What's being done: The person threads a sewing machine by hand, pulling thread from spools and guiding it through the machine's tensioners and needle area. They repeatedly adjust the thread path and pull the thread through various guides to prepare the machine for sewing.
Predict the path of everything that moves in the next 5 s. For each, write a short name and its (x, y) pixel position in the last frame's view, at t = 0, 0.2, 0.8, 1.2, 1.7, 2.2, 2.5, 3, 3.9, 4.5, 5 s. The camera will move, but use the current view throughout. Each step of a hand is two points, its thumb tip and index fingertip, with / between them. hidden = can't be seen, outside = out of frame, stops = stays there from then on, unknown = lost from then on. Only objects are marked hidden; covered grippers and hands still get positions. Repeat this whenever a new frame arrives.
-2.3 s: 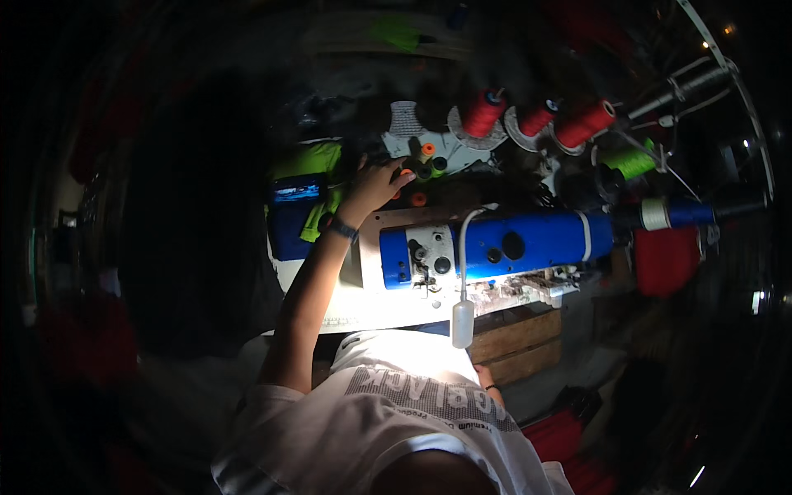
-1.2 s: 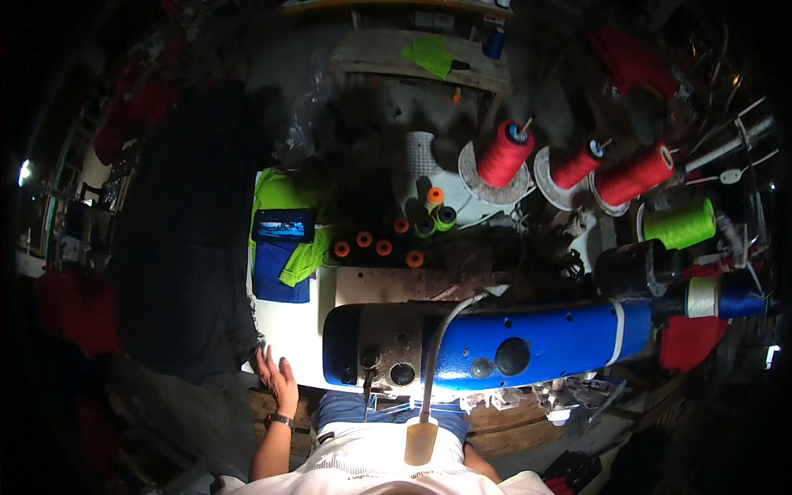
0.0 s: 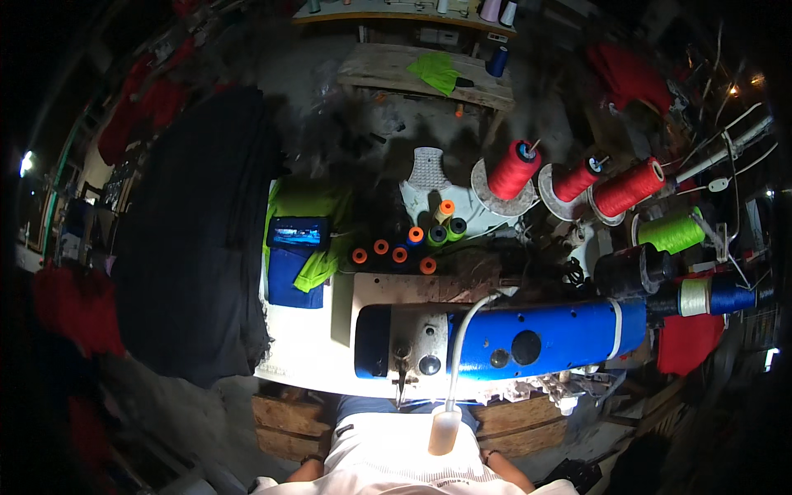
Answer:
metal tweezers: hidden hidden hidden (467, 377) (467, 377) (467, 377) (467, 377) (467, 377) (471, 372) (467, 373) (429, 365)
left hand: (313, 422)/(314, 421) (316, 425)/(316, 423) (327, 398)/(325, 392) (345, 411)/(347, 398) (351, 353)/(349, 347) (333, 339)/(324, 326) (336, 343)/(324, 327) (337, 339)/(325, 323) stops
right hand: (459, 417)/(460, 415) (452, 419)/(453, 418) (476, 420)/(475, 415) (485, 405)/(485, 400) (479, 383)/(481, 375) (497, 362)/(500, 355) (490, 365)/(497, 357) (485, 362)/(488, 354) (481, 361)/(480, 356) (477, 365)/(480, 359) (436, 354)/(442, 342)

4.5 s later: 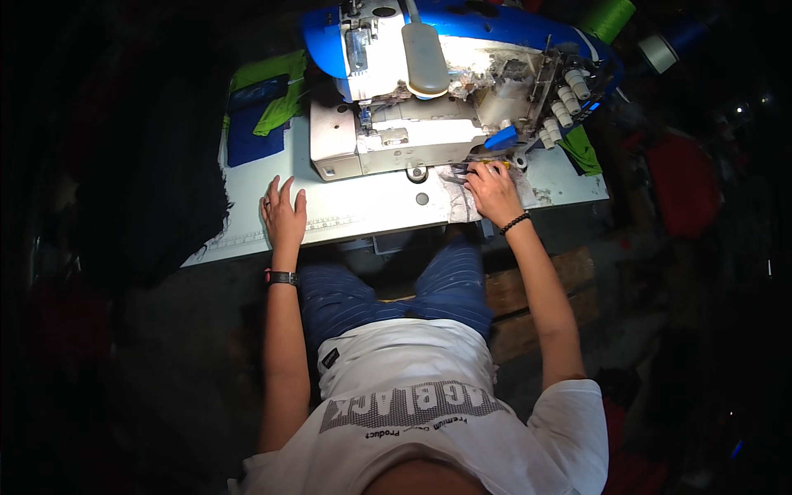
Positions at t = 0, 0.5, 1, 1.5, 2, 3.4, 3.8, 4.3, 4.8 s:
metal tweezers: (458, 177) (402, 130) (389, 118) stops
right hand: (469, 185)/(470, 176) (411, 138)/(415, 131) (406, 127)/(403, 120) (407, 127)/(406, 120) (407, 125)/(401, 117) (424, 127)/(414, 119) (408, 127)/(407, 123) stops

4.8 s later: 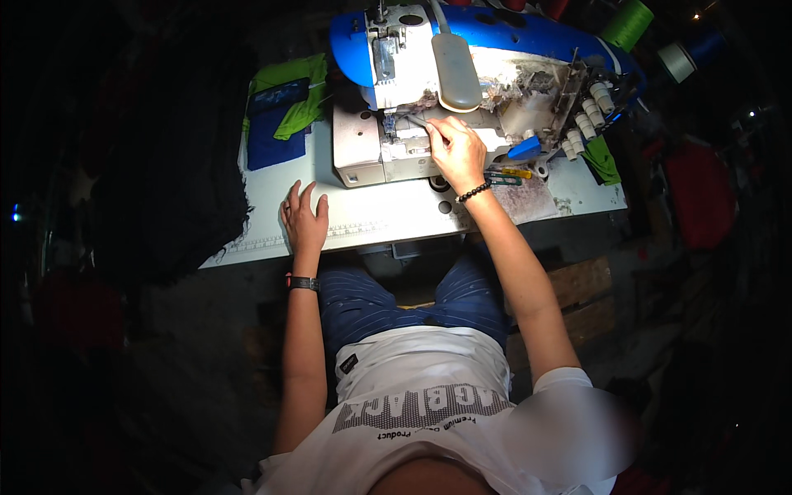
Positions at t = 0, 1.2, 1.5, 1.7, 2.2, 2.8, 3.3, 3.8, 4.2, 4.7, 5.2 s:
metal tweezers: (420, 121) (417, 127) (416, 127) (423, 129) (412, 129) (417, 128) (416, 127) (415, 127) (430, 134) (416, 124) (426, 139)
right hand: (432, 129)/(431, 128) (435, 135)/(429, 127) (435, 134)/(430, 128) (439, 134)/(435, 128) (430, 137)/(423, 126) (434, 136)/(431, 128) (431, 135)/(430, 128) (431, 134)/(430, 129) (446, 139)/(446, 136) (432, 135)/(431, 127) (444, 142)/(443, 141)

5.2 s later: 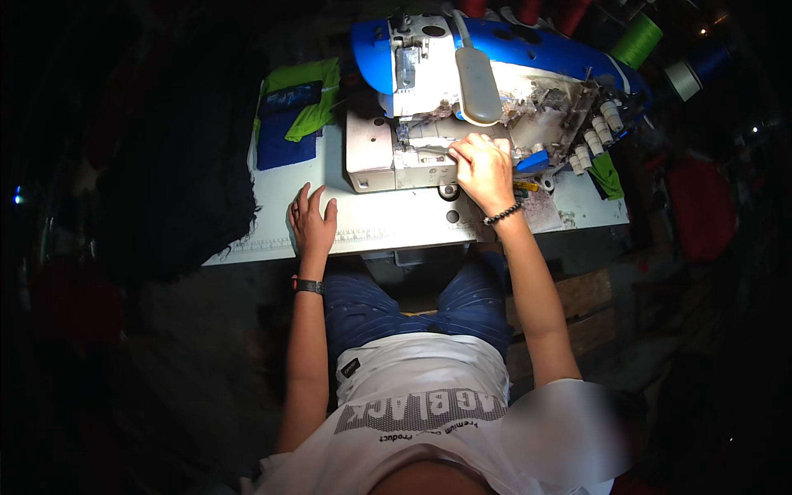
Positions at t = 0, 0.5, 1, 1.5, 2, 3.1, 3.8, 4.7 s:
metal tweezers: (438, 150) (444, 249) (432, 282) (453, 249) (443, 276) (455, 158) (470, 145) (477, 157)
left hand: (332, 204)/(321, 189) (379, 142)/(377, 136) (403, 123)/(393, 125) (396, 121)/(391, 119) (379, 115)/(378, 115) (397, 249)/(392, 238) (371, 237)/(364, 220) (391, 239)/(382, 216)
right hand: (456, 153)/(455, 152) (455, 253)/(453, 249) (443, 288)/(441, 280) (464, 261)/(462, 252) (451, 283)/(451, 277) (482, 175)/(478, 167) (495, 152)/(488, 144) (506, 163)/(497, 154)

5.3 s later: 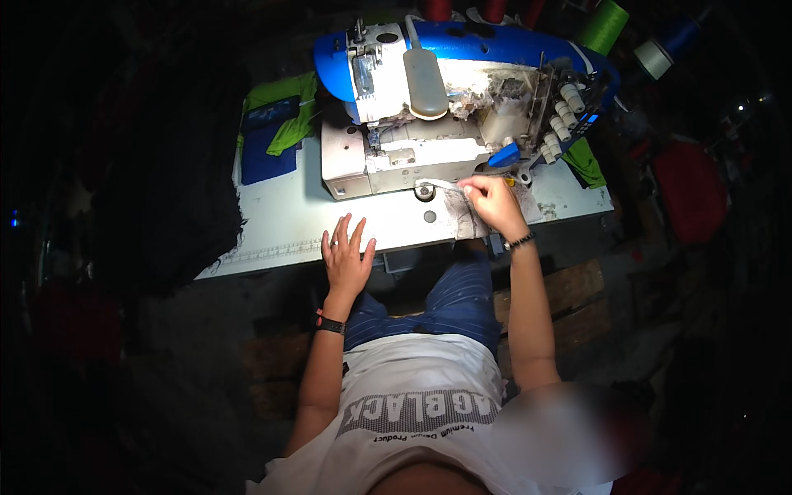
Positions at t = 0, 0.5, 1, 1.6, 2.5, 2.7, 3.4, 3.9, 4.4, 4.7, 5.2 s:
metal tweezers: (444, 184) (453, 163) (447, 141) (368, 244) (264, 209) (266, 203) (268, 208) (272, 199) (385, 234) (399, 195) (386, 169)
left hand: (372, 243)/(362, 221) (373, 242)/(364, 220) (381, 249)/(376, 229) (353, 237)/(370, 234) (268, 210)/(277, 209) (269, 209)/(277, 208) (273, 214)/(278, 215) (275, 205)/(283, 206) (369, 223)/(379, 218) (382, 205)/(379, 189) (332, 219)/(323, 205)
right hand: (468, 187)/(461, 181) (468, 171)/(459, 163) (468, 161)/(466, 148) (409, 247)/(402, 227) (588, 167)/(582, 168) (586, 121)/(580, 124) (574, 142)/(567, 139) (590, 160)/(585, 155) (400, 257)/(402, 228) (403, 210)/(408, 204) (391, 185)/(400, 188)

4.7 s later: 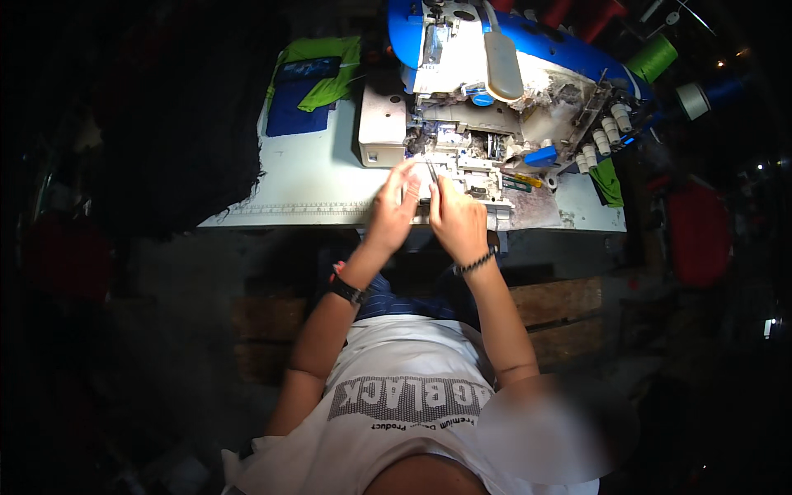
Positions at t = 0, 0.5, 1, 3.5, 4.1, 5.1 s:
metal tweezers: (432, 173) (421, 146) (420, 155) (411, 149) stops
left hand: (414, 180)/(412, 164) (353, 187)/(346, 171) unknown
right hand: (433, 189)/(438, 184) (423, 163)/(430, 167) (425, 173)/(428, 178) (414, 162)/(419, 171) stops

